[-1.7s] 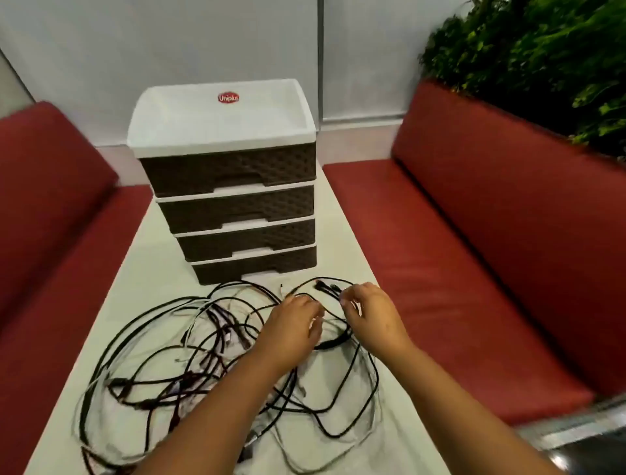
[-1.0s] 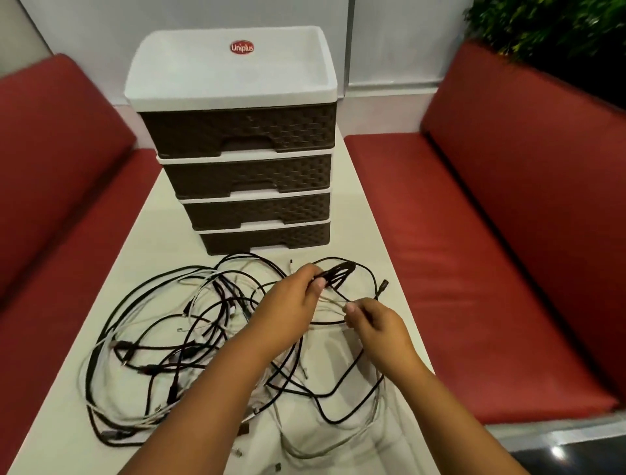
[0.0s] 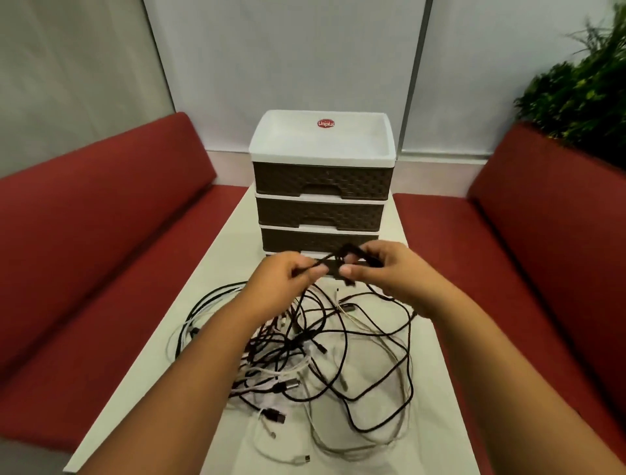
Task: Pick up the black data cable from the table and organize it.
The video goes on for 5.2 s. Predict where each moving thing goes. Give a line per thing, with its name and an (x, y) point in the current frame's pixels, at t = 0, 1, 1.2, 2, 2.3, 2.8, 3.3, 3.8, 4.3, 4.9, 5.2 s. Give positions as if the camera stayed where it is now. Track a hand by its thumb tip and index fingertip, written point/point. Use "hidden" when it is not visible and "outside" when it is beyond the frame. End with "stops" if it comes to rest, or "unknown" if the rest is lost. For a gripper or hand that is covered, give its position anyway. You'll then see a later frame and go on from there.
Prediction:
black multi-head data cable: (344, 255) (311, 175) (314, 119) (328, 150) (308, 234) (277, 233) (261, 219) (267, 234) (290, 256) (282, 244) (287, 230)
tangle of black and white cables: (298, 353) (298, 353) (298, 353) (298, 344) (275, 314) (253, 321) (262, 328) (250, 334) (252, 337) (262, 330) (263, 331)
left hand: (327, 267)/(327, 279) (305, 351)/(300, 345) (293, 376)/(294, 359) (293, 285)/(286, 301) (269, 222)/(277, 231) (255, 218)/(257, 237) (206, 160)/(218, 178) (242, 171)/(264, 177) (252, 293)/(259, 286) (257, 270)/(258, 275) (254, 279)/(255, 282)
right hand: (341, 269)/(345, 266) (313, 170)/(306, 184) (317, 109)/(309, 128) (345, 126)/(332, 143) (303, 262)/(304, 251) (265, 284)/(273, 269) (298, 290)/(307, 293) (264, 272)/(269, 274) (272, 267)/(271, 272) (271, 256)/(267, 262) (286, 202)/(282, 210)

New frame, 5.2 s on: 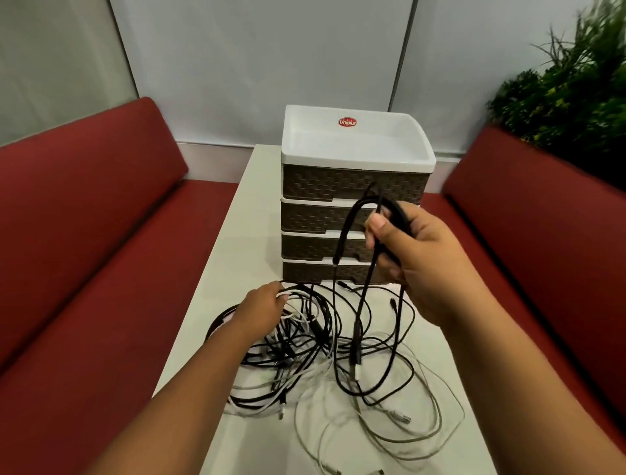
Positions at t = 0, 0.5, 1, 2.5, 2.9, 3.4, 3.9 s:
black multi-head data cable: (377, 250) (416, 263) (438, 392) outside outside (224, 409) (207, 392)
tangle of black and white cables: (298, 348) (306, 348) (314, 355) (314, 355) (314, 355) (314, 355) (292, 345)
left hand: (284, 292)/(282, 295) (294, 292)/(293, 289) (406, 290)/(426, 313) outside (254, 402)/(285, 420) (204, 295)/(211, 315) (205, 292)/(207, 308)
right hand: (373, 217)/(371, 227) (413, 250)/(407, 258) (439, 468)/(449, 474) outside outside (293, 355)/(282, 349) (271, 372)/(287, 376)

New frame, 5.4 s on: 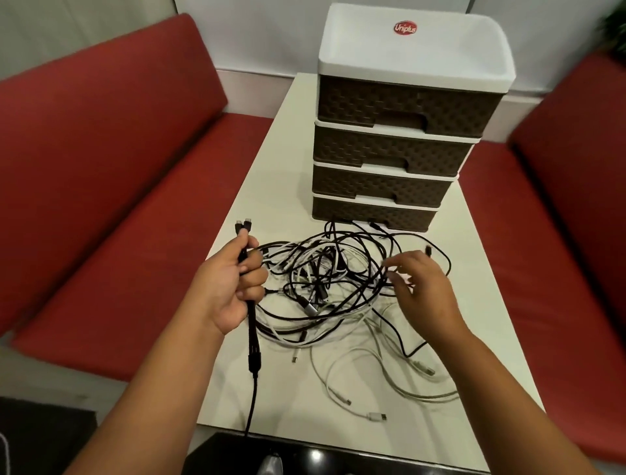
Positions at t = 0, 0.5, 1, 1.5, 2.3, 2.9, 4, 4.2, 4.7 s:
black multi-head data cable: (252, 338) (266, 327) (263, 316) (272, 314) (275, 324) (274, 316) (268, 306) (270, 306) (275, 306)
black multi-head data cable: hidden hidden (377, 55) (334, 129) (331, 284) (334, 274) (368, 237) (374, 238) (375, 243)
tangle of black and white cables: (328, 289) (328, 289) (347, 285) (349, 302) (337, 303) (337, 303) (340, 301) (343, 301) (345, 299)
left hand: (246, 231)/(251, 247) (261, 217)/(270, 232) (266, 207)/(275, 224) (270, 188)/(301, 219) (291, 223)/(311, 235) (286, 214)/(306, 225) (315, 218)/(314, 223) (317, 217)/(318, 216) (315, 214)/(317, 200)
right hand: (391, 272)/(382, 263) (366, 264)/(363, 258) (437, 30)/(428, 42) (370, 113)/(362, 117) (356, 257)/(352, 263) (356, 263)/(355, 261) (384, 197)/(388, 199) (388, 183)/(373, 191) (375, 244)/(358, 239)

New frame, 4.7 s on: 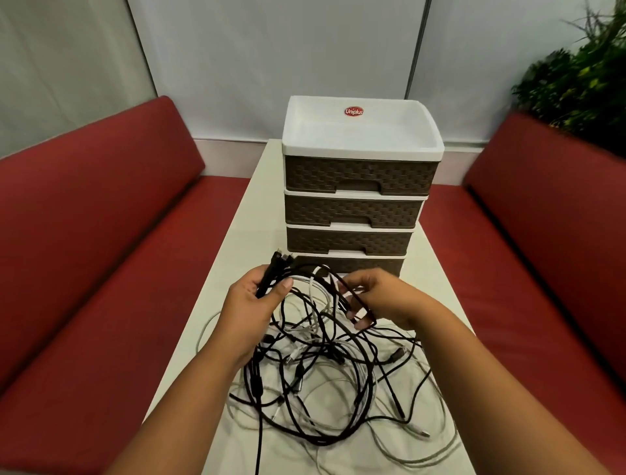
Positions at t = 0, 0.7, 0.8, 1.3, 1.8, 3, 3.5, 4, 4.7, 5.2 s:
black multi-head data cable: (255, 374) (257, 376) (253, 375) (250, 386) (272, 370) (308, 376) (302, 367) (296, 375) (262, 356) (265, 351)
black multi-head data cable: (347, 299) (348, 295) (351, 290) (375, 217) (368, 204) (331, 314) (335, 298) (314, 323) (308, 372) (380, 269)
left hand: (289, 278)/(290, 264) (303, 287)/(307, 266) (296, 281)/(299, 259) (296, 302)/(307, 287) (289, 272)/(294, 277) (331, 274)/(348, 281) (293, 262)/(307, 278) (295, 257)/(309, 279) (236, 240)/(248, 259) (246, 227)/(249, 250)
right hand: (348, 298)/(332, 296) (321, 284)/(320, 284) (322, 265)/(318, 266) (352, 142)/(346, 151) (393, 125)/(393, 118) (345, 222)/(324, 246) (323, 267)/(313, 290) (295, 313)/(301, 328) (389, 318)/(383, 319) (419, 124)/(413, 127)

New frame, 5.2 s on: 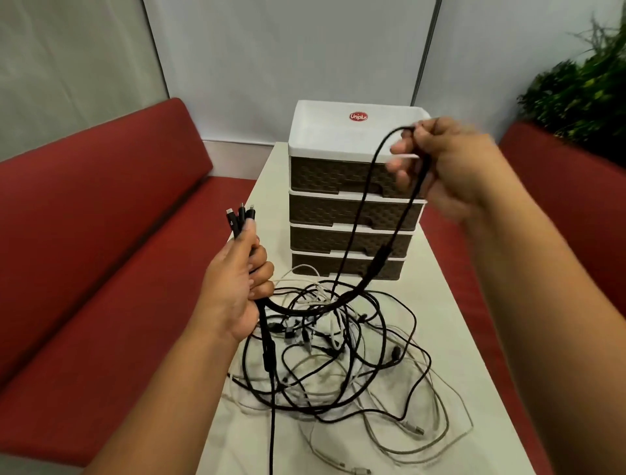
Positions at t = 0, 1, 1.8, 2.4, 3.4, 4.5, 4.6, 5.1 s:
black multi-head data cable: (266, 338) (307, 370) (301, 320) (294, 321) (272, 365) (284, 354) (286, 350) (296, 294)
black multi-head data cable: (377, 264) (395, 266) (354, 338) (360, 331) (350, 318) (347, 338) (339, 364) (330, 349)
tangle of black and white cables: (328, 351) (328, 351) (328, 351) (328, 351) (341, 351) (349, 352) (364, 371) (364, 371)
left hand: (252, 221)/(255, 243) (359, 290)/(358, 288) (320, 218)/(324, 227) (305, 215)/(307, 226) (341, 296)/(345, 293) (335, 266)/(335, 264) (330, 250)/(336, 255) (267, 148)/(299, 161)
right hand: (418, 129)/(411, 131) (422, 131)/(412, 128) (347, 304)/(352, 303) (374, 276)/(381, 261) (375, 233)/(373, 245) (407, 233)/(405, 241) (407, 237)/(408, 244) (334, 286)/(321, 293)

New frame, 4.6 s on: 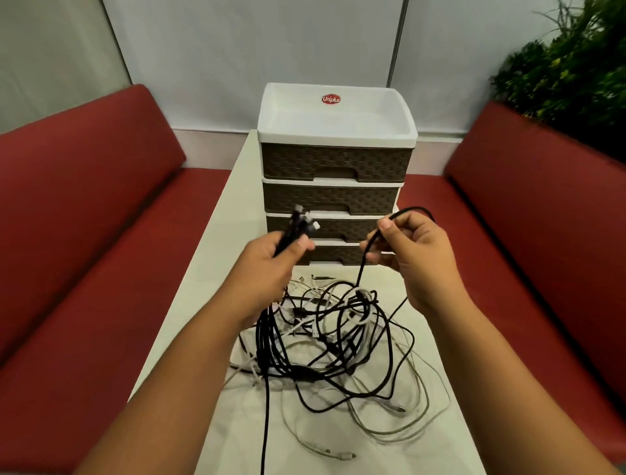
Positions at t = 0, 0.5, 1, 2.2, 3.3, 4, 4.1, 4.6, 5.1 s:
black multi-head data cable: (263, 343) (267, 286) (218, 260) (317, 288) (325, 269) (286, 242) (277, 243) (237, 259) outside
black multi-head data cable: (318, 353) (305, 340) (287, 308) (303, 222) (364, 213) (314, 183) (308, 183) (297, 188) (392, 322)
left hand: (304, 238)/(311, 243) (226, 131)/(262, 145) (129, 181)/(154, 185) (326, 237)/(332, 267) (368, 200)/(378, 212) (302, 129)/(305, 147) (288, 122)/(294, 141) (253, 103)/(258, 131) (409, 289)/(419, 310)
right hand: (382, 221)/(383, 229) (308, 275)/(296, 283) (315, 329)/(321, 346) (338, 203)/(315, 227) (375, 137)/(364, 142) (360, 268)/(358, 270) (371, 249)/(367, 247) (393, 296)/(387, 295) outside

